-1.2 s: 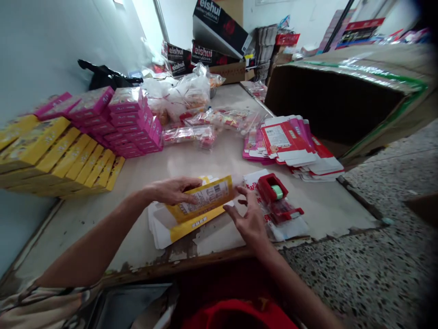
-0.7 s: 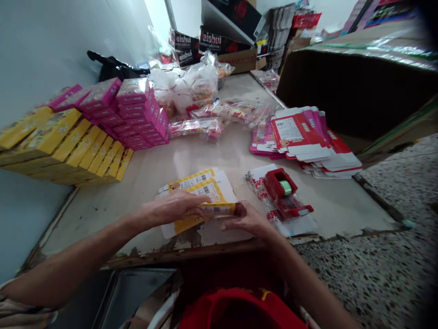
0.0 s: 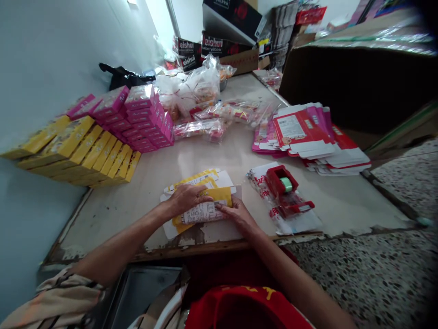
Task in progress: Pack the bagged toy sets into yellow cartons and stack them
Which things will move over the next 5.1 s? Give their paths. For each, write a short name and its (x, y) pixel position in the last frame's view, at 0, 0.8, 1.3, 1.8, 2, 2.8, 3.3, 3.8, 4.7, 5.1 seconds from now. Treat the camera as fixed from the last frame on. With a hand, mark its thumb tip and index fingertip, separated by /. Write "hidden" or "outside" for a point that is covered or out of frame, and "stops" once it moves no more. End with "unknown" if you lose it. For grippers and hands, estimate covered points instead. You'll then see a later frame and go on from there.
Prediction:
yellow carton: (205, 206) (221, 243) (216, 252) (212, 245) (215, 239) (211, 210) (223, 227) (227, 249) (181, 227) (167, 195)
left hand: (212, 196)/(204, 194) (199, 202)/(199, 195) (198, 205)/(195, 197) (203, 196)/(201, 201) (204, 194)/(204, 198) (203, 176)/(193, 177) (223, 186)/(218, 186) (264, 204)/(254, 206) (182, 229)/(180, 188) (144, 207)/(144, 208)
right hand: (216, 202)/(216, 193) (227, 209)/(232, 185) (218, 202)/(220, 195) (215, 195)/(219, 197) (220, 193)/(224, 197) (304, 194)/(302, 198) (313, 215)/(314, 222) (321, 224)/(329, 232) (220, 202)/(228, 194) (203, 135)/(201, 127)

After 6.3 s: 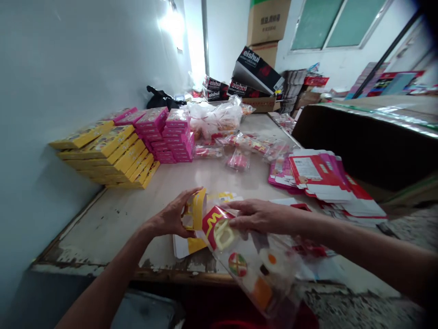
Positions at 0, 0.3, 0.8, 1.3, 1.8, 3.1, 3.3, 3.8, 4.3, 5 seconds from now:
yellow carton: (192, 215) (193, 212) (201, 215) (200, 207) (206, 212) (238, 237) (241, 234) (241, 243) (242, 244) (245, 259)
clear bag of toy food: (246, 256) (243, 256) (249, 246) (241, 214) (237, 216) (238, 201) (239, 205) hidden hidden hidden
left hand: (197, 235)/(199, 189) (193, 234)/(209, 194) (198, 235)/(223, 205) (208, 223)/(220, 192) (218, 229)/(230, 190) unknown
right hand: (228, 226)/(217, 217) (229, 222)/(228, 226) (231, 224)/(233, 222) (268, 216)/(268, 218) (250, 216)/(250, 219) (257, 221)/(262, 198) (252, 226)/(263, 203) (258, 221)/(254, 226) (257, 217)/(262, 206) (255, 233)/(252, 222)

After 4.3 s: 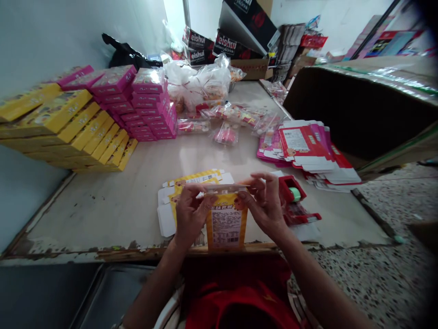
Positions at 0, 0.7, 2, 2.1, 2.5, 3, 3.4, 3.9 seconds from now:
yellow carton: (227, 222) (230, 243) (231, 234) (231, 234) (229, 234) (242, 226) (259, 269) (260, 267)
left hand: (217, 197)/(206, 192) (227, 210)/(220, 201) (226, 206)/(222, 202) (225, 209)/(220, 203) (221, 222)/(219, 205) (227, 201)/(215, 196) (248, 221)/(242, 224) (251, 219)/(244, 224)
right hand: (244, 193)/(249, 181) (240, 210)/(238, 199) (243, 209)/(240, 201) (246, 216)/(242, 202) (246, 218)/(241, 203) (292, 207)/(291, 176) (307, 212)/(305, 215) (326, 232)/(322, 239)

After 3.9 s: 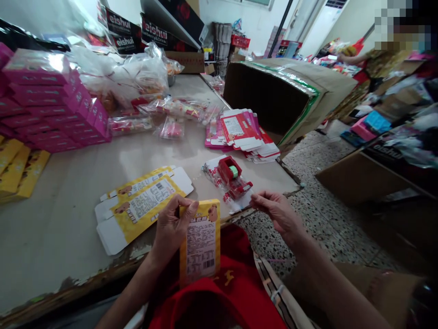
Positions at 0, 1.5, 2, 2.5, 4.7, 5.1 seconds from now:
yellow carton: (201, 241) (96, 228) outside outside stops
yellow carton: (146, 206) (146, 206) (146, 206) (146, 206) (170, 247) (168, 246)
left hand: (194, 204)/(190, 211) (2, 260)/(28, 222) outside (46, 170)/(30, 151) (183, 226)/(175, 239) (181, 218)/(172, 231)

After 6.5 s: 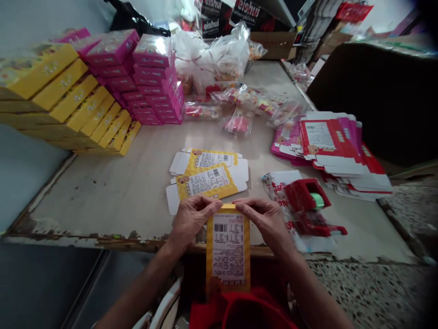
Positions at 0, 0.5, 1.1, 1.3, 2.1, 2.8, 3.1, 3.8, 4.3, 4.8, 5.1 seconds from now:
yellow carton: (228, 250) (231, 258) (254, 262) (257, 265) (277, 275) (232, 242) (180, 172) (177, 171) (197, 181) (211, 172) (215, 182)
clear bag of toy food: (238, 122) (238, 122) (238, 122) (238, 122) (238, 122) (238, 122) (238, 122) (238, 118) (236, 108) (237, 130) (230, 169)
left hand: (222, 203)/(219, 206) (230, 228)/(220, 218) (274, 220)/(263, 213) (282, 223)/(271, 218) (330, 240)/(308, 238) (235, 243)/(229, 205) (160, 184)/(161, 186) (195, 163)/(179, 136) (204, 220)/(180, 146) (226, 190)/(197, 150) (232, 201)/(213, 155)
right hand: (237, 207)/(237, 206) (243, 232)/(242, 223) (337, 220)/(333, 225) (361, 235)/(351, 239) (333, 255)/(342, 268) (251, 196)/(260, 177) unknown

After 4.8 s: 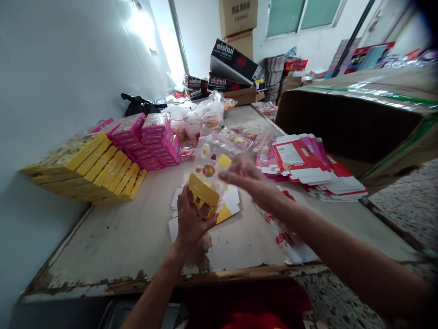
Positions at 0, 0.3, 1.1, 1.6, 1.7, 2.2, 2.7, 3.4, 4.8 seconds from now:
yellow carton: (202, 199) (202, 206) (209, 233) (217, 249) (218, 250) (220, 251) (226, 251) (256, 280) (142, 207)
clear bag of toy food: (212, 166) (214, 194) (214, 216) hidden hidden hidden hidden hidden hidden
left hand: (216, 213)/(188, 184) (220, 221)/(200, 186) (196, 228)/(201, 226) (208, 233)/(205, 229) (207, 229)/(205, 225) (209, 232)/(207, 229) (215, 224)/(208, 220) (256, 236)/(256, 242) (108, 218)/(119, 207)
right hand: (218, 175)/(222, 175) (211, 194)/(212, 212) (229, 215)/(223, 222) (229, 227)/(220, 220) (228, 225)/(222, 218) (231, 231)/(227, 221) (305, 209)/(306, 194) (323, 244)/(322, 252) unknown

